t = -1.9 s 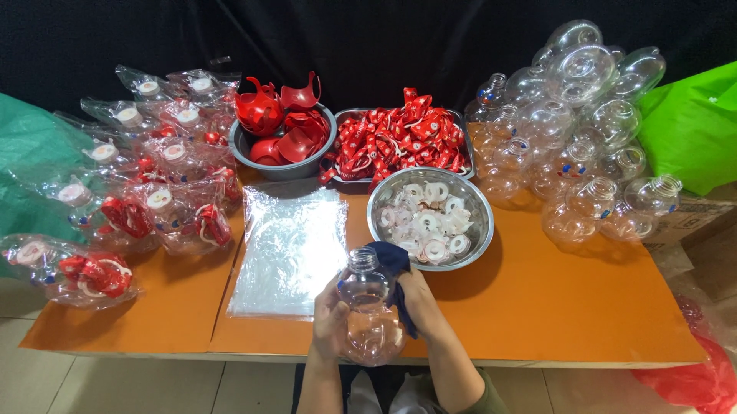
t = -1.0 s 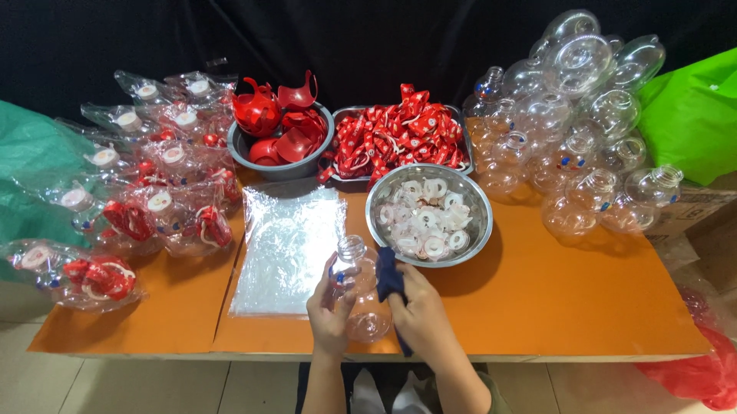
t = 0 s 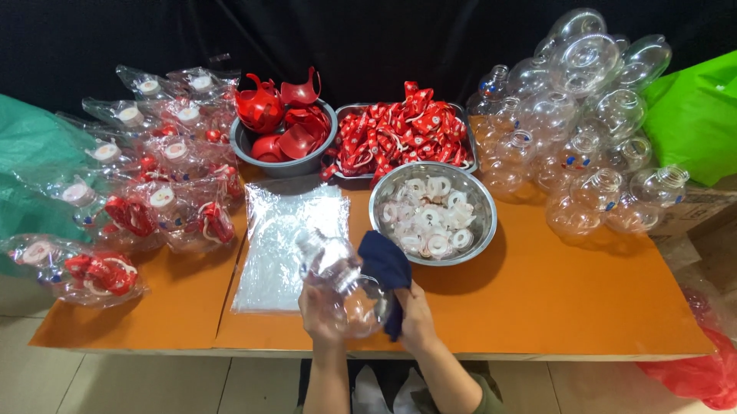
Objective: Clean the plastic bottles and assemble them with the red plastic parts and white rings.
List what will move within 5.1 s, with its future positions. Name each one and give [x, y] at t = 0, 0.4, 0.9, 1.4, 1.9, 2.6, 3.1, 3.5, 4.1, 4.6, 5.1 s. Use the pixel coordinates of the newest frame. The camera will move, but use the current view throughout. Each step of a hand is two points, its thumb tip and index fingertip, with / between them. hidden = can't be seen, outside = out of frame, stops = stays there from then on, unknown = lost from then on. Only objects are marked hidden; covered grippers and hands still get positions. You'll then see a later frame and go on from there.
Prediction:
clear plastic bottle with painted face: [344, 286] [349, 281] [345, 267] [362, 280] [345, 273] [357, 279] [355, 281] [367, 295] [360, 271] [348, 262] [354, 279]
navy blue cloth: [388, 270] [397, 268] [391, 291] [405, 290] [378, 288] [389, 274] [383, 272] [389, 269] [382, 271] [366, 275] [390, 267]
left hand: [312, 288]/[324, 252] [319, 289]/[316, 254] [340, 283]/[298, 267] [376, 296]/[339, 263] [355, 288]/[311, 264] [370, 299]/[341, 255] [357, 292]/[338, 255] [334, 288]/[350, 251] [353, 281]/[339, 255] [339, 269]/[324, 254] [327, 276]/[329, 252]
right hand: [396, 284]/[385, 279] [405, 286]/[384, 281] [398, 289]/[375, 278] [419, 279]/[396, 280] [383, 322]/[361, 282] [394, 291]/[387, 279] [391, 290]/[382, 274] [397, 277]/[385, 268] [385, 291]/[378, 275] [369, 300]/[360, 276] [401, 271]/[379, 267]

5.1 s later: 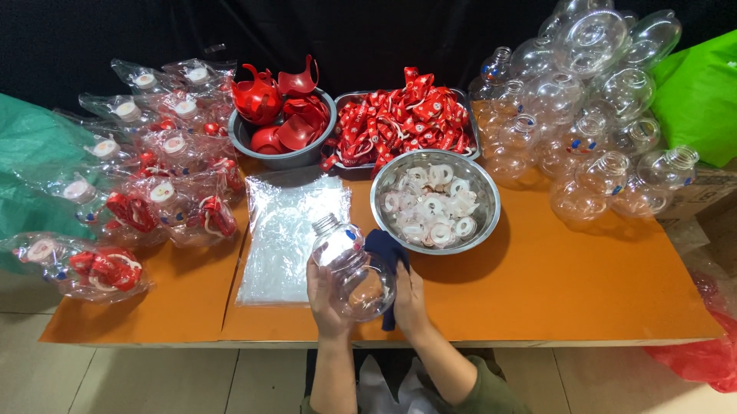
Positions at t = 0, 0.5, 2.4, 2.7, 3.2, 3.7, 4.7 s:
clear plastic bottle with painted face: [352, 271] [342, 261] [358, 295] [355, 281] [367, 283] [361, 295] [386, 292]
navy blue cloth: [388, 259] [346, 313] [383, 265] [377, 279] [371, 278] [395, 280] [415, 263]
left hand: [325, 269]/[326, 245] [306, 270]/[315, 248] [337, 285]/[338, 255] [334, 277]/[353, 249] [358, 278]/[357, 250] [336, 279]/[353, 255] [376, 294]/[368, 257]
right hand: [399, 263]/[378, 259] [340, 337]/[335, 316] [388, 288]/[383, 257] [381, 299]/[372, 271] [367, 299]/[359, 287] [396, 294]/[388, 298] [418, 269]/[407, 260]

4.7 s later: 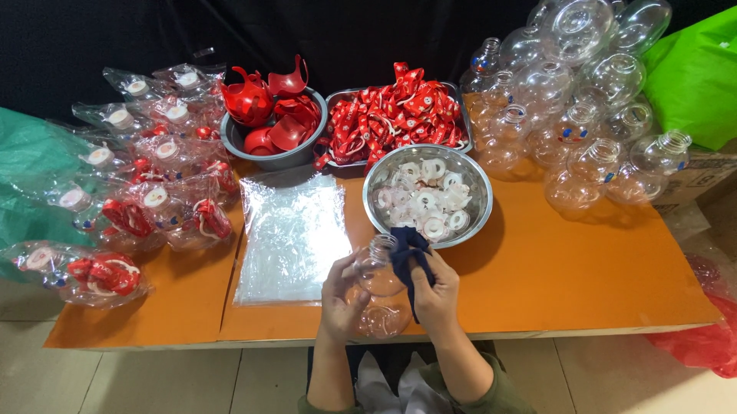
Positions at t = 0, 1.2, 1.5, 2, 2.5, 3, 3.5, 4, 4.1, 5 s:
clear plastic bottle with painted face: [380, 287] [394, 316] [383, 308] [363, 285] [343, 255] [350, 261] [350, 249] [350, 253] stops
navy blue cloth: [409, 258] [406, 263] [410, 262] [375, 248] [367, 277] [384, 262] [421, 283] [415, 279] stops
left hand: [369, 289]/[361, 253] [383, 316]/[386, 268] [370, 311]/[371, 264] [374, 277]/[348, 241] [322, 272]/[319, 245] [328, 270]/[322, 243] [356, 258]/[317, 240] [366, 265]/[317, 238] [364, 270]/[319, 238] [297, 176]/[288, 170]
right hand: [412, 263]/[401, 255] [426, 254]/[412, 260] [416, 241]/[409, 249] [374, 262]/[367, 248] [366, 289]/[357, 280] [388, 284]/[377, 268] [408, 284]/[404, 292] [391, 302]/[393, 266] [397, 310]/[394, 282] [336, 188]/[343, 191]

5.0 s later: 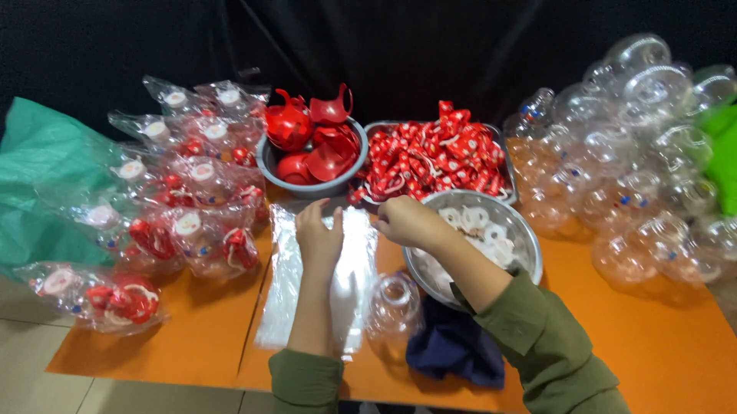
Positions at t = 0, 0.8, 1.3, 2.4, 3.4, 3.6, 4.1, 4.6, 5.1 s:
navy blue cloth: [454, 347] [454, 347] [454, 347] [454, 347] [458, 338] [464, 343] [449, 341] [399, 354] [409, 361]
red plastic shell with prongs: [326, 162] [326, 162] [334, 171] [393, 322] [353, 330] [357, 332] [391, 346] [395, 342] [407, 350]
left hand: [338, 210]/[329, 202] [348, 192]/[342, 178] [337, 175]/[335, 171] [341, 325]/[356, 281] [296, 335]/[334, 295] [303, 328]/[341, 294] [358, 332]/[397, 306] [371, 340]/[388, 304] [385, 357]/[404, 322]
right hand: [380, 228]/[386, 231] [348, 189]/[340, 174] [336, 165]/[333, 162] [408, 378]/[403, 367] [434, 361]/[431, 338] [448, 363]/[444, 336] [455, 346]/[486, 333] [408, 385]/[397, 343] [421, 350]/[417, 345]

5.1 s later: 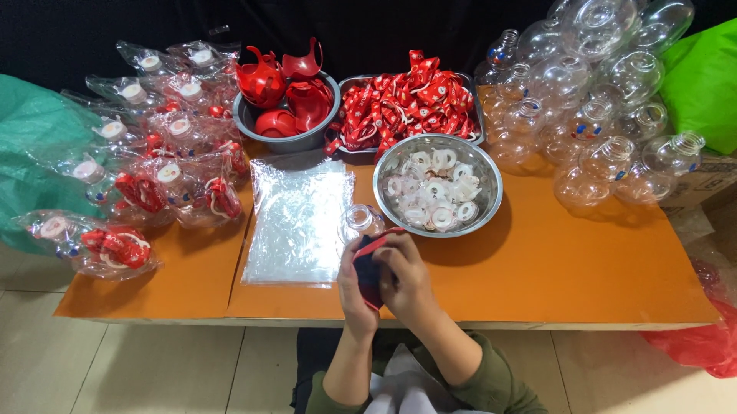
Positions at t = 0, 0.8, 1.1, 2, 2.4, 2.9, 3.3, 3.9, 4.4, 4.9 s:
navy blue cloth: [370, 273] [366, 285] [358, 271] [358, 278] [363, 281] [388, 250] [380, 262] [376, 289] [383, 261] [408, 301]
red plastic shell with prongs: [368, 265] [362, 265] [362, 265] [358, 269] [357, 270] [366, 277] [369, 275] [373, 268] [372, 258] [384, 261]
left hand: [347, 269]/[366, 242] [333, 267]/[359, 240] [332, 266]/[355, 241] [321, 274]/[354, 242] [324, 272]/[349, 241] [332, 263]/[359, 239] [340, 265]/[361, 240] [345, 270]/[371, 243] [341, 270]/[361, 223] [347, 273]/[369, 246]
right hand: [381, 264]/[377, 259] [364, 301]/[358, 295] [365, 281]/[356, 261] [363, 289]/[352, 268] [372, 297]/[358, 291] [387, 268]/[379, 253] [383, 272]/[377, 260] [377, 306]/[373, 302] [380, 289]/[371, 274] [383, 301]/[392, 281]

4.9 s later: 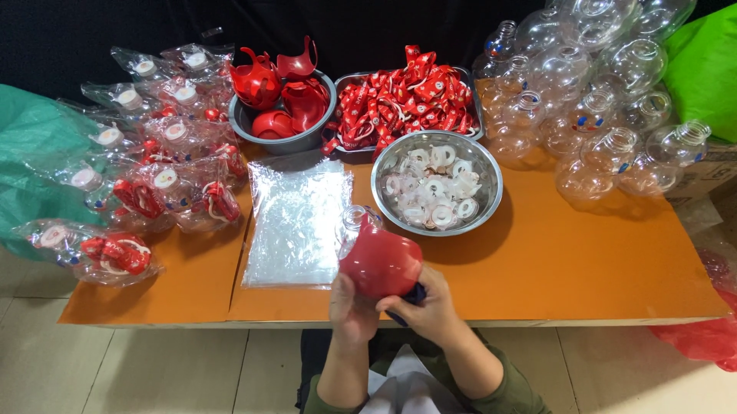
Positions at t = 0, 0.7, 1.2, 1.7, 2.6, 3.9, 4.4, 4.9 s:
navy blue cloth: [407, 302] [387, 284] [370, 281] [373, 288] [412, 249] [417, 281] [403, 295] [391, 282]
red plastic shell with prongs: [381, 262] [366, 250] [364, 247] [365, 255] [372, 266] [364, 278] [358, 264] [361, 258]
left hand: [344, 276]/[366, 248] [354, 284]/[376, 250] [358, 284]/[367, 260] [338, 278]/[365, 259] [345, 275]/[373, 260] [353, 298]/[363, 267] [349, 282]/[347, 253] [349, 277]/[358, 251]
right hand: [381, 303]/[390, 282] [381, 289]/[372, 268] [359, 313]/[350, 274] [369, 302]/[362, 280] [414, 251]/[411, 234] [420, 285]/[415, 277] [411, 315]/[382, 331] [377, 307]/[369, 303]

